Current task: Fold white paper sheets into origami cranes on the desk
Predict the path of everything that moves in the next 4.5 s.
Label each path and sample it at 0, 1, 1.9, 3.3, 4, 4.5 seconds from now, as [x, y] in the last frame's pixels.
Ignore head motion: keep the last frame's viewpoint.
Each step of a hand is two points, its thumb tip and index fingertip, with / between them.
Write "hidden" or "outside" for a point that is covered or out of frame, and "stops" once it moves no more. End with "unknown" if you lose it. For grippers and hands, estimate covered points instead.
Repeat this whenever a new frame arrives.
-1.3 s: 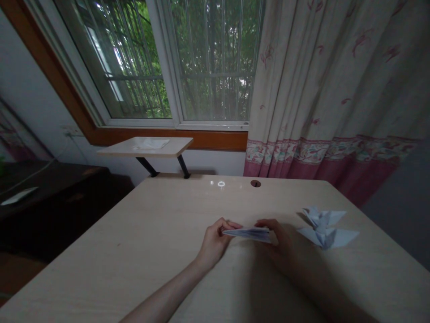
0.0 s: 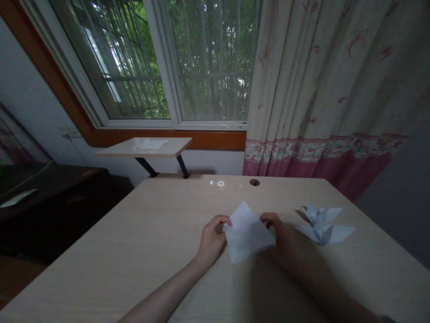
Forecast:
left hand: [233, 231]/[230, 227] [230, 225]/[234, 217] [232, 229]/[239, 227] [236, 234]/[242, 229] [251, 257]/[243, 217] [251, 260]/[242, 217]
right hand: [264, 235]/[260, 223] [263, 227]/[259, 219] [254, 238]/[243, 223] [258, 254]/[248, 231] [258, 241]/[250, 234] [263, 238]/[254, 233]

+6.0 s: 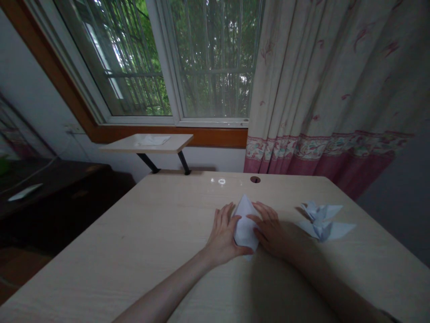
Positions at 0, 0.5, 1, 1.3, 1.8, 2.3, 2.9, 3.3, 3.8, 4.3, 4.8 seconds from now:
left hand: [250, 255]/[243, 218] [249, 256]/[243, 220] [249, 256]/[241, 220] [249, 256]/[239, 220] [254, 255]/[237, 221] [255, 254]/[237, 221] [254, 254]/[236, 221] [253, 254]/[236, 222] [248, 255]/[243, 227] [247, 245]/[247, 236] [244, 234]/[244, 232]
right hand: [258, 228]/[249, 218] [255, 230]/[247, 220] [257, 229]/[248, 220] [259, 228]/[250, 220] [259, 228]/[252, 220] [257, 228]/[253, 220] [258, 226]/[255, 221] [257, 226]/[254, 222] [271, 223]/[259, 219] [265, 223]/[260, 220] [263, 228]/[257, 228]

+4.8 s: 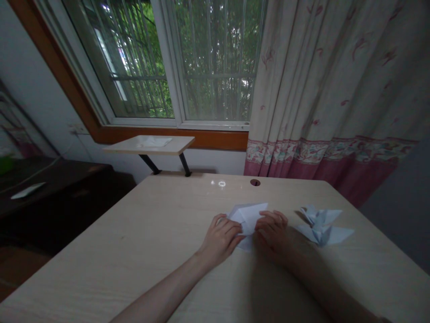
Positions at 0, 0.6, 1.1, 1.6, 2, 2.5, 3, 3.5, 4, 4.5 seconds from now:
partly folded white paper sheet: [247, 223] [246, 232] stops
left hand: [243, 237]/[243, 234] [243, 236]/[238, 237] [240, 236]/[239, 225] [241, 235]/[242, 216] [240, 235]/[243, 222] [238, 237]/[246, 230] [241, 245]/[245, 228] [245, 246]/[245, 228] [245, 245]/[244, 229] [243, 242]/[244, 227]
right hand: [262, 231]/[256, 231] [259, 236]/[253, 235] [257, 233]/[250, 225] [255, 233]/[250, 217] [255, 233]/[247, 221] [254, 235]/[246, 224] [256, 238]/[245, 224] [256, 237]/[244, 224] [255, 236]/[246, 222] [253, 237]/[246, 221]

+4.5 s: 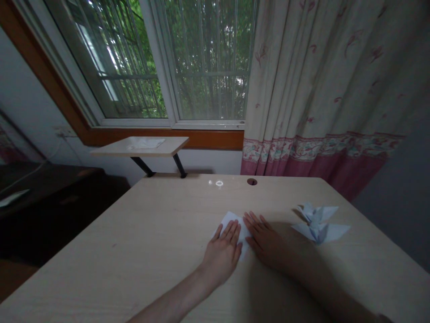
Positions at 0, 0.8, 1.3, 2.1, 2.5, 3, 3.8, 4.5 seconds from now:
left hand: [240, 243]/[242, 228] [230, 237]/[241, 229] [234, 248]/[240, 236] [237, 239]/[241, 242] [239, 239]/[238, 244] [242, 238]/[241, 237] [239, 240]/[238, 238] [238, 241]/[240, 234]
right hand: [251, 238]/[243, 221] [262, 238]/[245, 229] [258, 243]/[244, 231] [253, 238]/[247, 239] [253, 235]/[247, 234] [252, 235]/[247, 235] [259, 233]/[248, 234] [259, 234]/[248, 232]

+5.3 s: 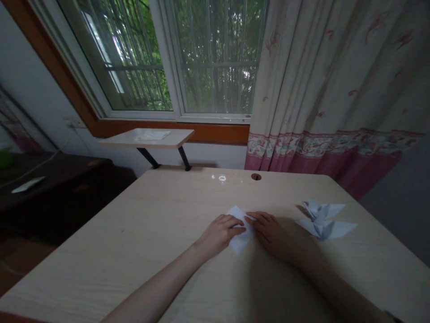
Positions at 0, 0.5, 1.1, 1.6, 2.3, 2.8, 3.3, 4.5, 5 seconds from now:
left hand: [237, 234]/[248, 232] [234, 231]/[246, 230] [230, 226]/[240, 228] [240, 240]/[236, 235] [237, 229]/[240, 229] [235, 230]/[243, 232] [243, 239]/[244, 236] [241, 235]/[245, 229] [242, 234]/[245, 229]
right hand: [259, 230]/[245, 220] [256, 232]/[246, 221] [257, 235]/[246, 230] [258, 238]/[250, 239] [261, 227]/[247, 216] [256, 232]/[244, 220] [256, 231]/[246, 222] [253, 231]/[252, 233] [253, 230]/[252, 233]

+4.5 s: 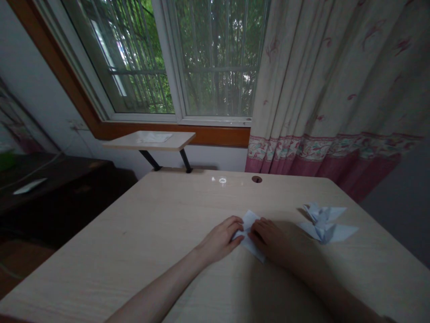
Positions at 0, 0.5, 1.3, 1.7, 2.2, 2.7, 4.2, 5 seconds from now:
left hand: [242, 238]/[246, 232] [243, 237]/[246, 232] [244, 236]/[244, 230] [243, 235]/[244, 230] [242, 240]/[243, 231] [240, 240]/[242, 231] [240, 241]/[238, 237] [237, 236]/[242, 235]
right hand: [254, 234]/[253, 236] [254, 233]/[253, 236] [254, 232]/[253, 232] [258, 229]/[251, 223] [261, 228]/[251, 220] [266, 232]/[251, 222] [258, 240]/[245, 235] [255, 234]/[245, 232]

